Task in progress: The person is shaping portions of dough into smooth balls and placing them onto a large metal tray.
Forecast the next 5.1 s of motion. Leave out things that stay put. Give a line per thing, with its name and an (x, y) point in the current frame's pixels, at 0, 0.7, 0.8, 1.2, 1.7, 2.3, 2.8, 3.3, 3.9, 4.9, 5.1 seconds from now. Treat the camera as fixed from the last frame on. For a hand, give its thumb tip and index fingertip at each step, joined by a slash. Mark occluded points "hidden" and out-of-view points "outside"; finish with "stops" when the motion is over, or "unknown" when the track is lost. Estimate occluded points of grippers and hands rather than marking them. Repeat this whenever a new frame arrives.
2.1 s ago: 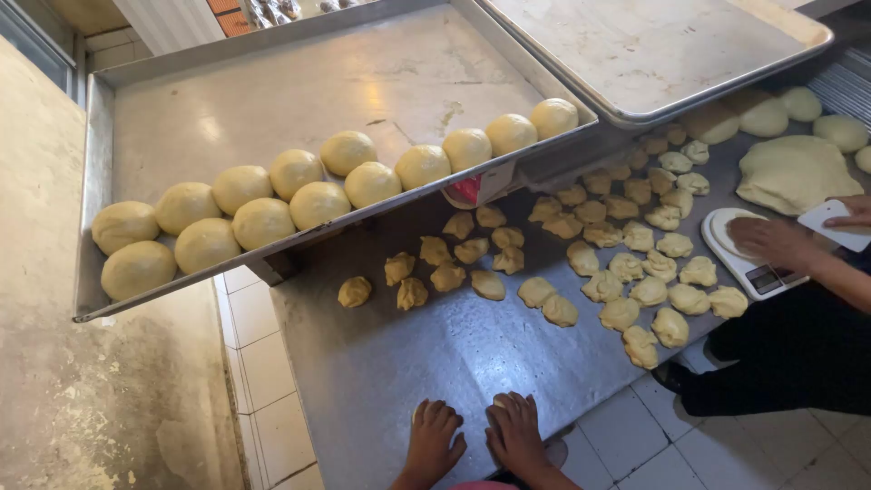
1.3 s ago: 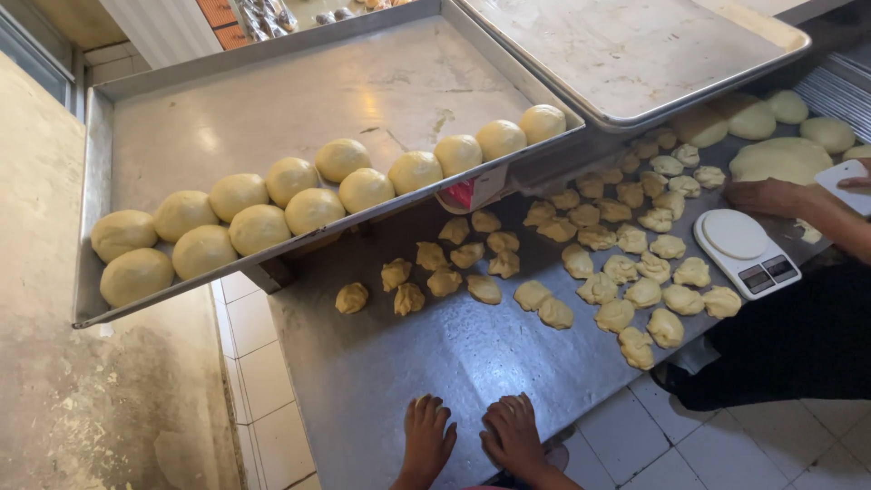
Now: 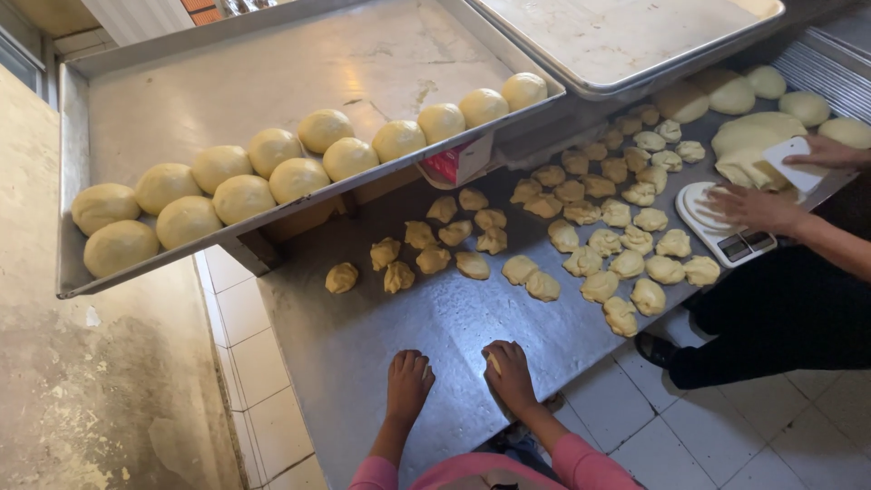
smooth dough ball: (426, 372) hidden hidden hidden hidden hidden (423, 381) (406, 372) (398, 366) hidden hidden
smooth dough ball: (494, 363) (496, 369) (496, 372) (499, 378) (497, 376) (500, 377) (498, 384) (504, 351) (501, 334) (478, 347) (473, 349)
left hand: (429, 370)/(427, 360) (426, 383)/(425, 368) (424, 384)/(423, 372) (427, 388)/(425, 374) (425, 387)/(424, 370) (429, 385)/(427, 362) (436, 406)/(431, 379) (415, 388)/(415, 374) (406, 367)/(396, 349) (444, 394)/(435, 378) (436, 357)/(430, 346)
right hand: (489, 366)/(484, 352) (480, 375)/(489, 360) (484, 376)/(488, 365) (488, 379)/(492, 368) (487, 379)/(489, 366) (490, 380)/(491, 368) (494, 398)/(489, 379) (507, 360)/(497, 347) (495, 339)/(495, 328) (475, 394)/(472, 379) (462, 355)/(464, 344)

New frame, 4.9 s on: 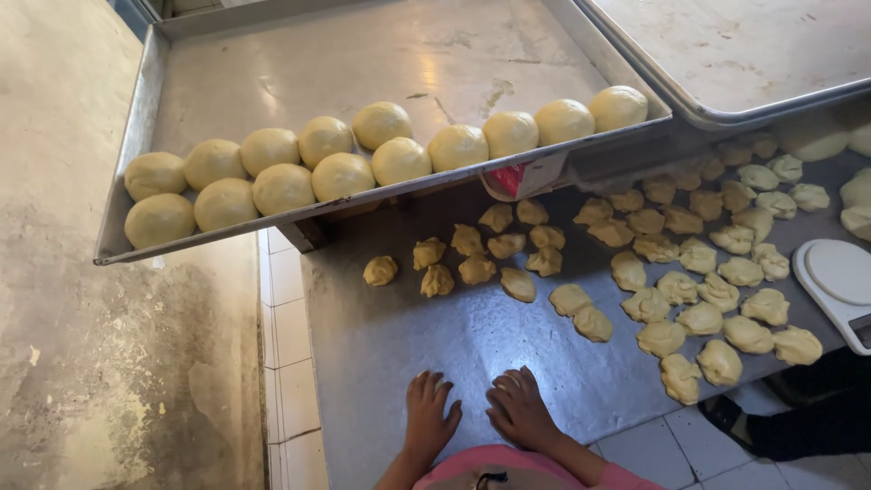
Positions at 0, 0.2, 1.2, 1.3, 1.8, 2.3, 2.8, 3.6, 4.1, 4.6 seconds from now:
smooth dough ball: hidden hidden (417, 394) (425, 399) (423, 374) (421, 387) (424, 385) (427, 381) (423, 372) hidden
smooth dough ball: (502, 364) (497, 365) (524, 380) (522, 376) (512, 358) (511, 373) (510, 389) (504, 388) (519, 364) (488, 362)
left hand: (458, 404)/(451, 385) (457, 363)/(454, 351) (424, 411)/(424, 384) (435, 424)/(437, 403) (434, 374)/(424, 358) (462, 384)/(459, 379) (444, 411)/(441, 393) (448, 410)/(446, 388) (430, 383)/(426, 360) (448, 361)/(442, 346)
right hand: (489, 412)/(490, 397) (484, 368)/(489, 357) (520, 393)/(517, 374) (516, 420)/(508, 398) (501, 366)/(511, 348) (476, 390)/(474, 380) (506, 421)/(502, 400) (498, 418)/(495, 400) (513, 379)/(513, 354) (475, 366)/(477, 352)

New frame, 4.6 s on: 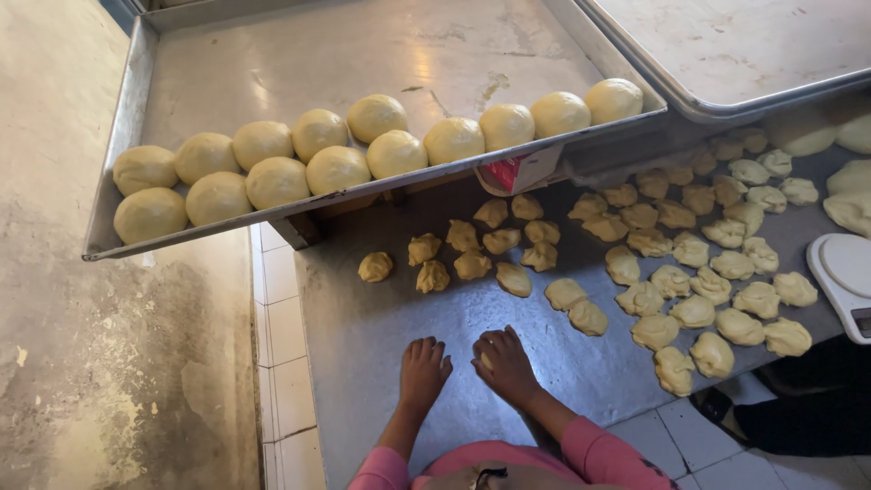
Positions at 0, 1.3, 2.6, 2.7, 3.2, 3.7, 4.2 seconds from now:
smooth dough ball: hidden hidden (468, 90) (451, 57) (454, 106) (431, 98) (431, 98)
smooth dough ball: (487, 359) hidden (543, 95) (524, 42) (490, 93) (479, 87) (479, 87)
small dough portion: (376, 267) (376, 267) (376, 267) (376, 267) (376, 267) (385, 256) (391, 249)
small dough portion: (587, 317) (587, 317) (587, 317) (587, 317) (587, 317) (587, 317) (582, 287)
left hand: (447, 359)/(442, 344) (454, 373)/(451, 362) (489, 109)/(482, 66) (469, 74)/(460, 39) (460, 67)/(443, 99) (471, 148)/(465, 90) (398, 263)/(387, 237)
right hand: (474, 363)/(476, 350) (478, 374)/(477, 367) (532, 113)/(531, 64) (509, 44)/(516, 7) (475, 41)/(488, 75) (569, 165)/(567, 140) (576, 302)/(590, 272)

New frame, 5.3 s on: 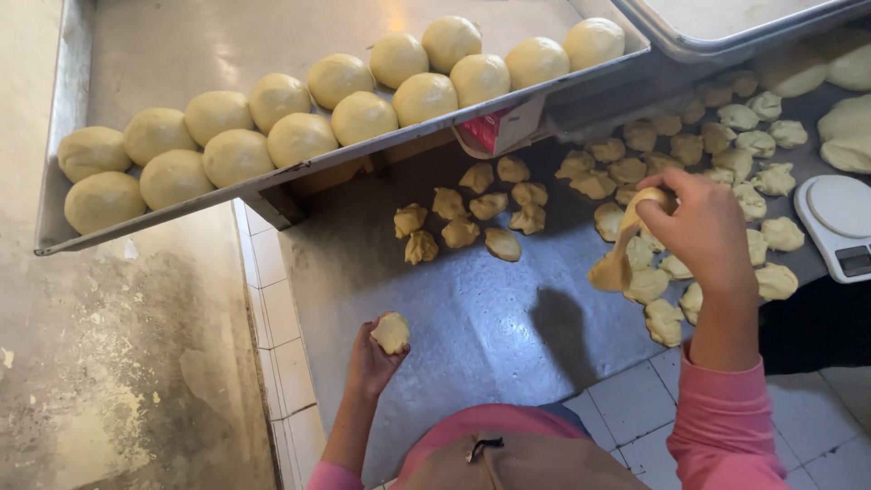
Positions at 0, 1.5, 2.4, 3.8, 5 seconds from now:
small dough portion: (391, 332) (422, 380) (396, 373) (422, 387) (426, 360)
small dough portion: (641, 211) (553, 337) (541, 347) (513, 364) (512, 339)
flat dough portion: (610, 269) (575, 244) stops
left hand: (375, 321)/(392, 314) (425, 393)/(430, 365) (410, 396)/(409, 378) (432, 412)/(439, 396) (435, 366)/(428, 349)
right hand: (649, 205)/(648, 187) (570, 344)/(560, 335) (538, 363)/(531, 348) (513, 395)/(504, 376) (503, 342)/(507, 323)

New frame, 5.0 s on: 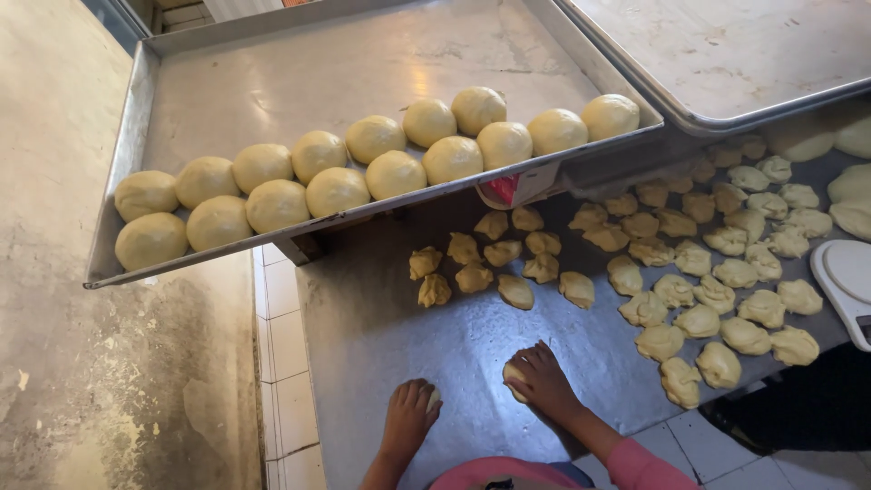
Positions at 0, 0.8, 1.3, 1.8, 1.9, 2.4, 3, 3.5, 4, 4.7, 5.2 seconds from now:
small dough portion: (430, 399) (419, 438) (421, 408) (417, 394) (419, 397) (428, 412) (420, 420) (422, 419) (426, 404) (432, 383) (429, 408)
small dough portion: (516, 380) (517, 410) (520, 378) (503, 370) (499, 369) (512, 397) (507, 398) (527, 391) (496, 363) (495, 374) (490, 371)
left hand: (439, 405)/(432, 388) (456, 472)/(455, 455) (432, 412)/(421, 395) (459, 389)/(458, 379) (445, 377)/(438, 366) (473, 422)/(471, 406) (457, 448)/(454, 441) (430, 426)/(428, 410) (454, 370)/(447, 356) (443, 378)/(434, 366) (469, 413)/(469, 403)
right hand: (507, 382)/(511, 364) (517, 452)/(510, 433) (516, 380)/(512, 364) (476, 385)/(474, 373) (485, 371)/(491, 360) (475, 427)/(475, 417) (500, 438)/(497, 432) (525, 401)/(520, 381) (484, 363)/(488, 355) (480, 381)/(488, 367) (473, 415)/(471, 406)

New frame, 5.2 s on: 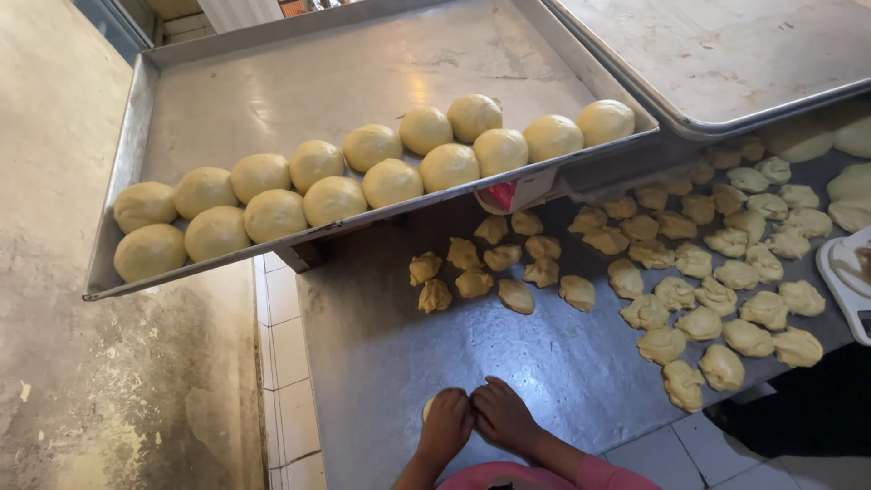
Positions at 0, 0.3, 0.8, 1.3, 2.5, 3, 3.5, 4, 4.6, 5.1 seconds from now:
small dough portion: (430, 408) (441, 385) (433, 396) (426, 407) hidden hidden (423, 410) (427, 418) (431, 428) (427, 413)
small dough portion: (491, 372) (489, 370) (502, 376) (516, 382) (511, 379) (492, 390) hidden hidden (515, 411) (515, 390)
left hand: (471, 413)/(470, 403) (450, 379)/(445, 361) (470, 423)/(463, 420) (426, 414)/(426, 388) (446, 400)/(434, 385) (455, 391)/(450, 385) (465, 419)/(463, 413) (458, 462)/(454, 444) (445, 440)/(443, 423) (440, 418)/(432, 398)
right hand: (474, 415)/(473, 406) (472, 372)/(479, 353) (484, 421)/(485, 412) (519, 392)/(512, 373) (503, 387)/(505, 370) (477, 396)/(479, 377) (476, 421)/(473, 408) (503, 458)/(503, 439) (516, 426)/(508, 421) (506, 401)/(505, 381)

